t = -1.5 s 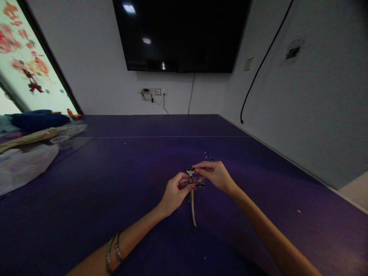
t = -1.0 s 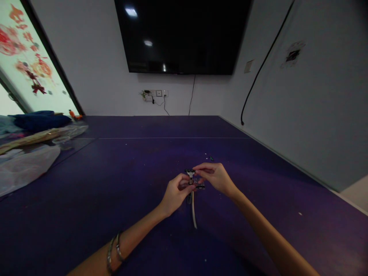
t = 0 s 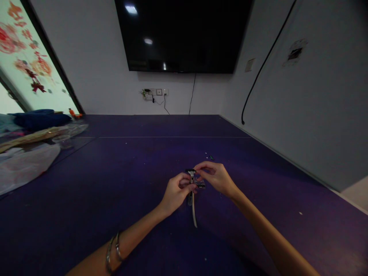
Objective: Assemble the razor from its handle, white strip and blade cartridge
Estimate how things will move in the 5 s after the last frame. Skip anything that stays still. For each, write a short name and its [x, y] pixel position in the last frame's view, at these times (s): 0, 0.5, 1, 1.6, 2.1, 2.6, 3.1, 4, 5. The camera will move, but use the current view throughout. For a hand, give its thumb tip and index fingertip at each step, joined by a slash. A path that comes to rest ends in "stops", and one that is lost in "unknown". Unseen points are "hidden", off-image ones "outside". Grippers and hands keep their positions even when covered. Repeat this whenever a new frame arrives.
black and silver razor: [192, 182] [189, 178] [181, 178] [184, 186] [185, 187] [184, 192] stops
small dark blade cartridge: [211, 158] [211, 158] [211, 158] [211, 158] [211, 158] [211, 158] [211, 158] [210, 157] [194, 174]
left hand: [197, 185]/[193, 181] [194, 180]/[194, 176] [186, 173]/[183, 174] [174, 159]/[177, 169] [171, 156]/[176, 167] [171, 158]/[177, 168] [166, 158]/[170, 166] [164, 160]/[168, 167] [191, 178]/[194, 173]
right hand: [197, 171]/[195, 171] [201, 166]/[198, 164] [181, 192]/[186, 196] [186, 191]/[190, 200] [187, 193]/[191, 202] [187, 198]/[186, 202] [215, 161]/[211, 160] [216, 161]/[209, 155] [199, 176]/[193, 166]

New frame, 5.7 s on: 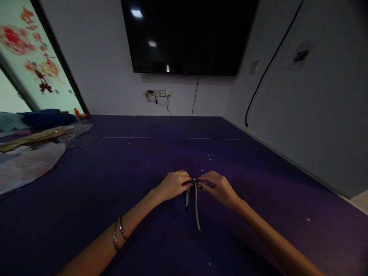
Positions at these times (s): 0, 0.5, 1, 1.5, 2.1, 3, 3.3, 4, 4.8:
small dark blade cartridge: [195, 181] [203, 180] [203, 184] [203, 184] [202, 184] [201, 184] [201, 184] [201, 183] [199, 178]
left hand: [192, 185]/[194, 184] [192, 184]/[193, 181] [192, 185]/[193, 183] [192, 185]/[192, 183] [191, 184]/[191, 183] [191, 185]/[192, 184] [192, 185]/[193, 184] [193, 185]/[192, 186] [202, 184]/[203, 187]
right hand: [201, 184]/[196, 180] [207, 181]/[205, 181] [206, 185]/[205, 185] [207, 184]/[205, 184] [206, 183]/[204, 182] [204, 184]/[201, 183] [203, 185]/[201, 184] [204, 184]/[200, 185] [201, 177]/[197, 179]

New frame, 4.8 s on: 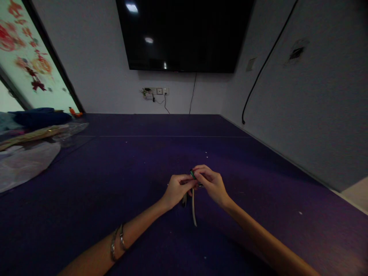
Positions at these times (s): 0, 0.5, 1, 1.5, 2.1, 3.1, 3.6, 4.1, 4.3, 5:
small dark blade cartridge: [193, 174] [192, 174] [192, 175] [201, 178] [200, 179] [201, 179] hidden hidden hidden hidden
left hand: [198, 180]/[199, 184] [191, 178]/[192, 179] [188, 180]/[186, 180] [195, 185]/[195, 172] [197, 186]/[200, 171] [197, 187]/[201, 173] [198, 177]/[199, 167] [186, 166]/[186, 166] [186, 168]/[185, 171] [186, 169]/[185, 172]
right hand: [197, 174]/[194, 176] [196, 176]/[194, 172] [196, 177]/[194, 176] [205, 178]/[203, 177] [204, 181]/[201, 180] [206, 179]/[202, 179] [203, 188]/[199, 176] stops

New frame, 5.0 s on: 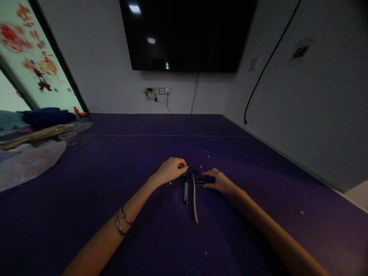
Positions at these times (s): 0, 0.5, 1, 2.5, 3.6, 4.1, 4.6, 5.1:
black and silver razor: [186, 189] [186, 189] [186, 187] [260, 185] stops
long curved white strip: [194, 199] [194, 199] [194, 199] [194, 194] [253, 181] [272, 189] [275, 194] [273, 191]
clear tray of blade cartridges: [200, 181] [200, 181] [200, 181] [200, 181] hidden [200, 180] [206, 181] [225, 195]
left hand: [188, 168]/[187, 170] [187, 172]/[184, 174] [190, 193]/[184, 197] [195, 194]/[191, 197] [219, 192]/[215, 184] [199, 186]/[201, 172] [203, 188]/[206, 171] [221, 202]/[221, 176]
right hand: [204, 186]/[200, 175] [204, 187]/[200, 175] [207, 177]/[202, 172] [257, 182]/[255, 183] [249, 172]/[245, 173] [267, 182]/[268, 188] [253, 177]/[249, 171] [229, 203]/[220, 186]

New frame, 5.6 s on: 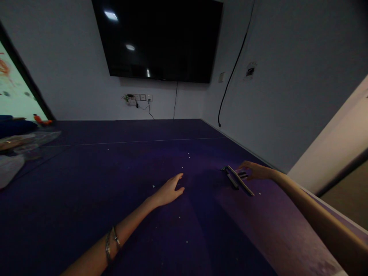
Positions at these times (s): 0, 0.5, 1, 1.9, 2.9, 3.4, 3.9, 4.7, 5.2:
black and silver razor: [231, 179] [231, 179] [231, 179] [231, 179] [231, 179] [230, 178] [230, 176] [191, 171] [176, 176]
left hand: [184, 189]/[184, 175] [183, 189]/[185, 178] [175, 187]/[179, 179] [148, 181]/[148, 174] [148, 181]/[148, 174] [148, 181]/[148, 174] [148, 181]/[148, 174] [166, 174]/[168, 177] [179, 173]/[177, 182]
right hand: [248, 179]/[238, 171] [254, 180]/[244, 175] [245, 173]/[239, 167] [197, 181]/[195, 175] [197, 181]/[195, 175] [218, 170]/[215, 166] [231, 178]/[233, 180] [194, 174]/[193, 172] [178, 182]/[177, 179]

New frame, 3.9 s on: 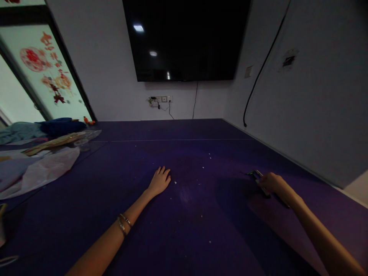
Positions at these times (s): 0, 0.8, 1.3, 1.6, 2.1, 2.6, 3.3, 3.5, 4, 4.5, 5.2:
black and silver razor: [259, 182] [214, 170] [199, 174] [189, 179] [188, 184] [187, 183] [187, 183] [187, 182] [190, 179] [190, 178] [189, 181]
long curved white strip: [282, 201] [282, 201] [282, 201] [282, 201] [282, 201] [272, 188] [272, 188] [266, 188] [207, 185] [199, 186] [198, 185]
left hand: [170, 176]/[170, 170] [188, 171]/[190, 175] [201, 172]/[199, 180] [190, 175]/[188, 181] [189, 181]/[185, 182] [189, 182]/[184, 187] [190, 182]/[185, 186] [189, 183]/[186, 185] [192, 181]/[188, 183] [192, 181]/[188, 183] [170, 166]/[170, 173]
right hand: [259, 183]/[262, 186] [218, 175]/[216, 172] [200, 180]/[199, 177] [205, 173]/[203, 172] [215, 172]/[212, 174] [258, 178]/[258, 181] [272, 187]/[276, 192] [264, 187]/[271, 194] [205, 183]/[208, 189] [197, 185]/[199, 188] [257, 177]/[257, 171]

